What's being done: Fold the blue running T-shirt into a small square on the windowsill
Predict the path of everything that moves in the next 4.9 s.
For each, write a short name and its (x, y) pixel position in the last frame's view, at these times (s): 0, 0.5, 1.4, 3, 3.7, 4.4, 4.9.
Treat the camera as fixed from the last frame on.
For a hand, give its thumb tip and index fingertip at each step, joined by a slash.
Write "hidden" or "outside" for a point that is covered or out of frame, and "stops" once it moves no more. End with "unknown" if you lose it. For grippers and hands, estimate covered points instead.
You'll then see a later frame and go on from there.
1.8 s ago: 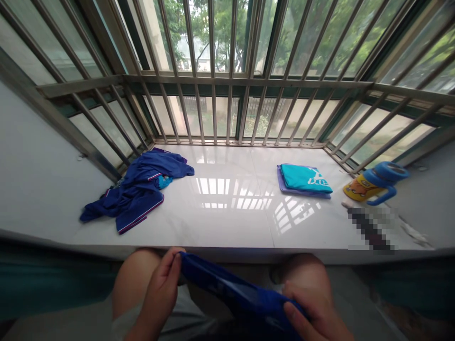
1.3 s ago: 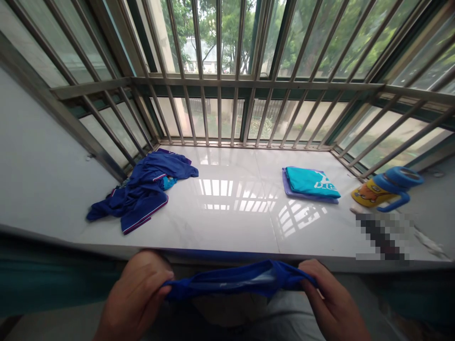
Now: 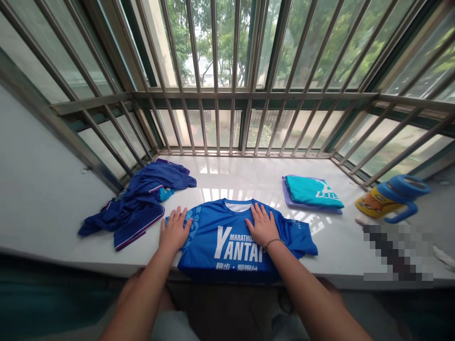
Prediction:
blue marathon running T-shirt: (233, 243) (233, 243) (242, 245) stops
left hand: (189, 219)/(186, 209) (171, 220)/(164, 212) (236, 213)/(232, 201) (238, 218)/(242, 212) (257, 217)/(267, 218) (260, 206)/(268, 209) (271, 208)/(268, 207)

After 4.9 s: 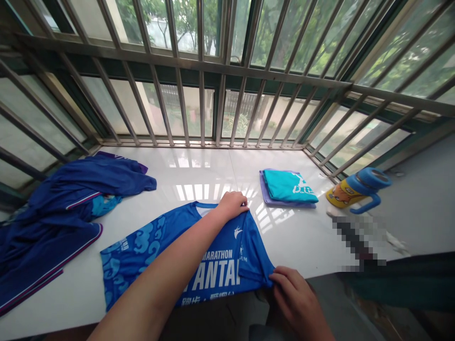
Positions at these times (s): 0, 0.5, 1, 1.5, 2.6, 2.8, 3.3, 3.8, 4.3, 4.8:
blue marathon running T-shirt: (217, 258) (217, 258) (218, 259) (214, 263) (200, 252) (201, 255) (202, 255) (212, 254) (214, 257) (216, 254)
left hand: (248, 208)/(245, 207) (255, 222)/(248, 221) (260, 223)/(257, 209) (254, 252)/(252, 240) (234, 284)/(239, 254) (175, 260)/(183, 244) (125, 243)/(126, 245) (146, 301)/(158, 282) (137, 292)/(150, 278) (132, 299)/(149, 284)
right hand: (277, 286)/(269, 278) (278, 282)/(271, 274) (282, 281)/(275, 273) (278, 286)/(266, 277) (246, 237)/(251, 218) (246, 236)/(251, 217) (248, 234)/(252, 216) (185, 265)/(194, 246) (181, 245)/(184, 250) (186, 241)/(190, 238)

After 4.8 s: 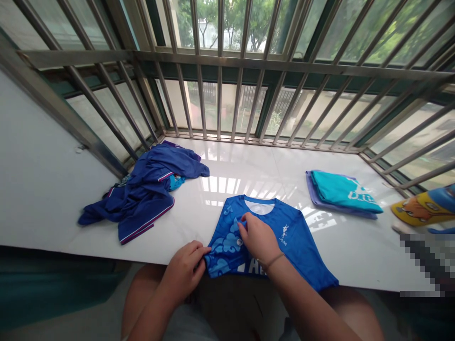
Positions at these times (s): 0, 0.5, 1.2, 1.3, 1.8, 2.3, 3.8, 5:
blue marathon running T-shirt: (269, 241) (268, 241) (259, 243) (259, 243) (257, 237) (257, 231) (253, 240) (258, 232)
left hand: (201, 258)/(212, 250) (199, 263)/(210, 257) (223, 205)/(219, 204) (222, 204)/(218, 205) (223, 188)/(215, 189) (218, 176)/(211, 178) (213, 201)/(206, 204) (219, 173)/(218, 172)
right hand: (240, 223)/(242, 222) (223, 204)/(224, 204) (293, 210)/(296, 212) (295, 216)/(298, 215) (291, 198)/(294, 200) (305, 189)/(305, 189) (297, 225)/(300, 215) (300, 181)/(295, 180)

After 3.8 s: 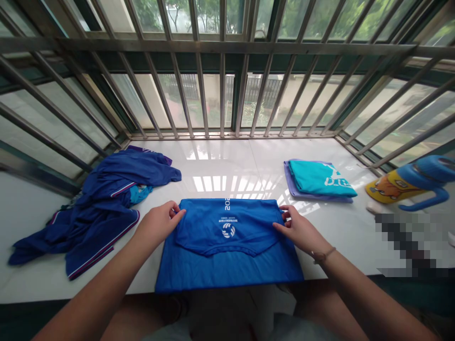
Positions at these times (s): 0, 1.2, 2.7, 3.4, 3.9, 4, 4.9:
blue marathon running T-shirt: (229, 244) (234, 236) (235, 249) (233, 249) (234, 254) (235, 265) (233, 242)
left hand: (183, 209)/(177, 213) (188, 176)/(188, 175) (179, 242)/(177, 236) (171, 285)/(161, 307) (177, 298)/(178, 300) (174, 310)/(173, 316) (189, 250)/(194, 237)
right hand: (275, 221)/(279, 209) (274, 174)/(270, 173) (296, 231)/(295, 234) (303, 277)/(316, 298) (299, 286)/(302, 297) (308, 288)/(312, 301) (288, 238)/(290, 230)

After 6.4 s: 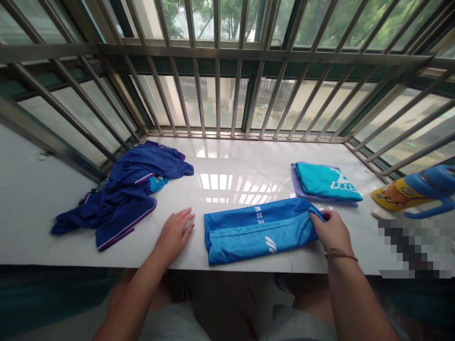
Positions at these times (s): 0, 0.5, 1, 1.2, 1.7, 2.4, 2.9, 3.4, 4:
blue marathon running T-shirt: (262, 230) (261, 230) (234, 231) (237, 232) (237, 233) (233, 236) (239, 253) (240, 263) (331, 176)
left hand: (192, 225)/(195, 218) (193, 224)/(195, 216) (192, 224)/(195, 219) (192, 230)/(197, 225) (211, 210)/(209, 216) (222, 272)/(223, 256) (205, 279)/(223, 272) (211, 304)/(222, 291) (196, 230)/(193, 216)
right hand: (311, 213)/(317, 212) (312, 218)/(318, 222) (237, 221)/(234, 219) (209, 248)/(207, 252) (213, 254)/(205, 255) (255, 235)/(263, 228) (265, 266)/(267, 280) (242, 272)/(231, 265) (358, 166)/(348, 159)

